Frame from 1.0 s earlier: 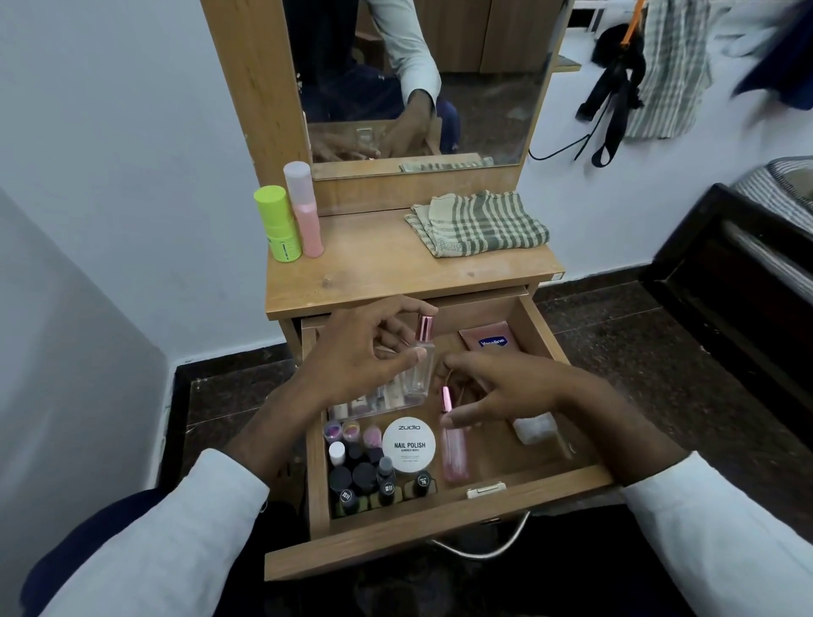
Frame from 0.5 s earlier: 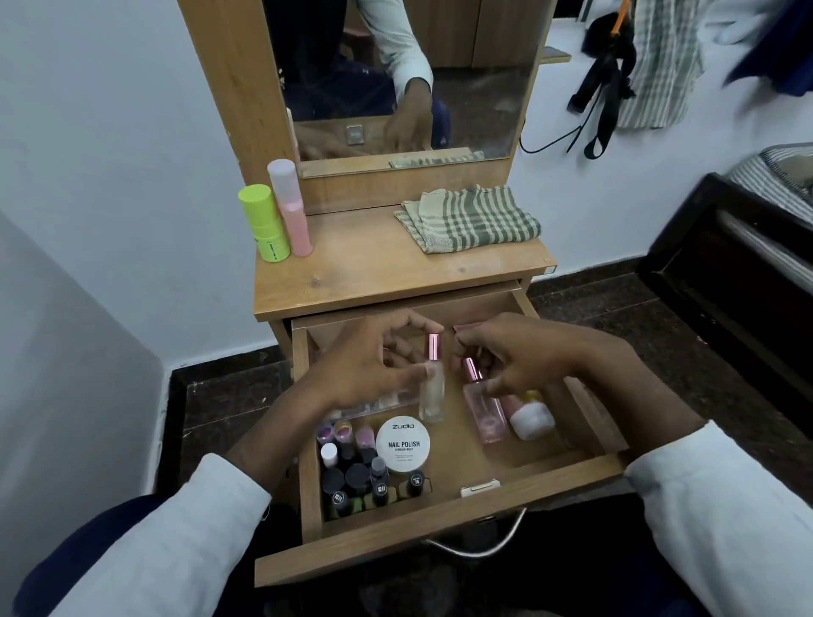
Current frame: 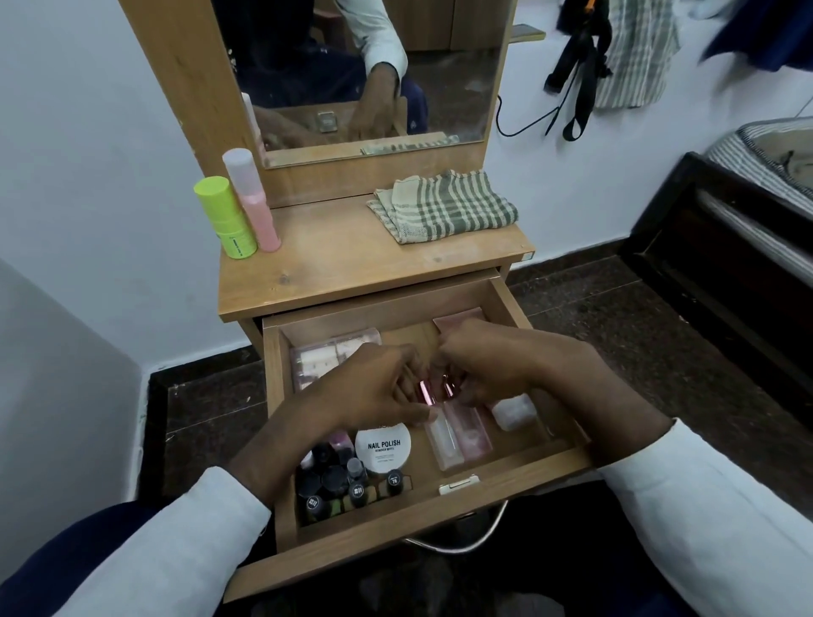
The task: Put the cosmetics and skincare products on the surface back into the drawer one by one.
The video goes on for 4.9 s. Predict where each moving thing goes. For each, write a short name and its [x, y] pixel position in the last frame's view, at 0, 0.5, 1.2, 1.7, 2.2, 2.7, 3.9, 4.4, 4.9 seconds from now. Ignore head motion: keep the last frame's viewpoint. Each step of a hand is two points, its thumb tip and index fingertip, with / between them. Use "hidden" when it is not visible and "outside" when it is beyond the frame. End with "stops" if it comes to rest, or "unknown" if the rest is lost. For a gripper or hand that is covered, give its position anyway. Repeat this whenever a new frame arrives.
lime green bottle: [226, 218] [226, 218] [226, 218] [239, 226] [285, 252] [374, 312] [433, 343] [427, 347] [429, 357]
pink bottle with pale lilac cap: [253, 201] [253, 201] [253, 201] [269, 204] [362, 289] [406, 359] [401, 364] stops
left hand: [433, 415]/[422, 384] [440, 413]/[429, 376] [247, 249]/[242, 235] [243, 236]/[211, 199] [293, 265]/[266, 225] [384, 332]/[372, 269] [378, 319]/[381, 294] [360, 314]/[366, 301] [327, 341]/[331, 325]
right hand: [459, 399]/[436, 391] [452, 396]/[438, 377] [302, 245]/[306, 211] [260, 230]/[270, 189] [365, 297]/[362, 266] [406, 353]/[415, 350] [422, 326]/[445, 307] [414, 330]/[436, 318] [424, 321]/[429, 311]

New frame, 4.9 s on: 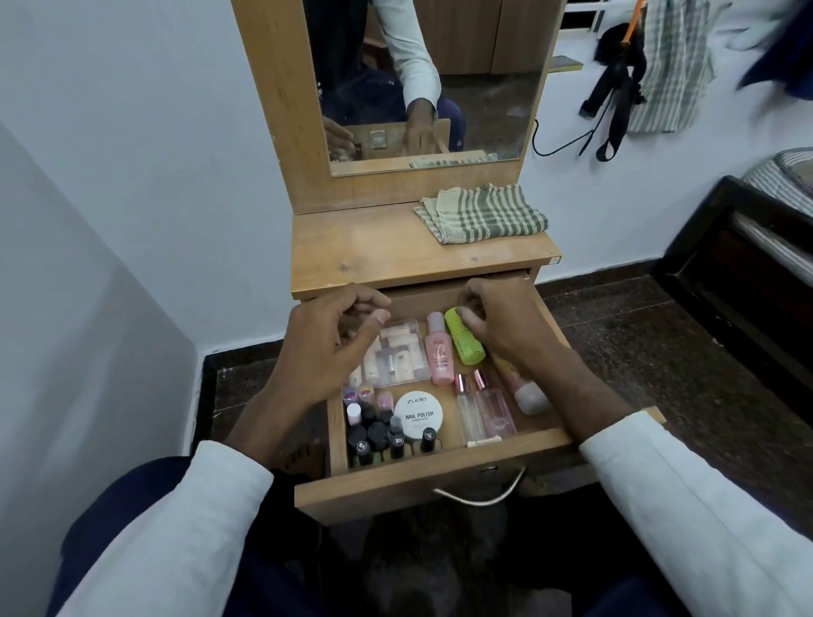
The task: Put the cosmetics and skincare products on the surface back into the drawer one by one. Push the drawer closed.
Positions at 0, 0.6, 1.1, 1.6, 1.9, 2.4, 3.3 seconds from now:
lime green bottle: [464, 336] [488, 324] [488, 324] [488, 324] [488, 324] hidden hidden
wooden drawer with metal handle: [441, 393] [441, 393] [448, 387] [440, 362] [433, 338] [431, 313] [422, 304]
left hand: [381, 314]/[385, 302] [424, 462]/[326, 347] [433, 482]/[334, 356] [426, 442]/[347, 325] [413, 390]/[347, 287] [394, 309]/[351, 255] [365, 312]/[350, 258]
right hand: [459, 310]/[464, 303] [543, 447]/[573, 306] [538, 464]/[559, 332] [518, 437]/[534, 302] [490, 391]/[514, 270] [460, 320]/[490, 227] [445, 312]/[472, 237]

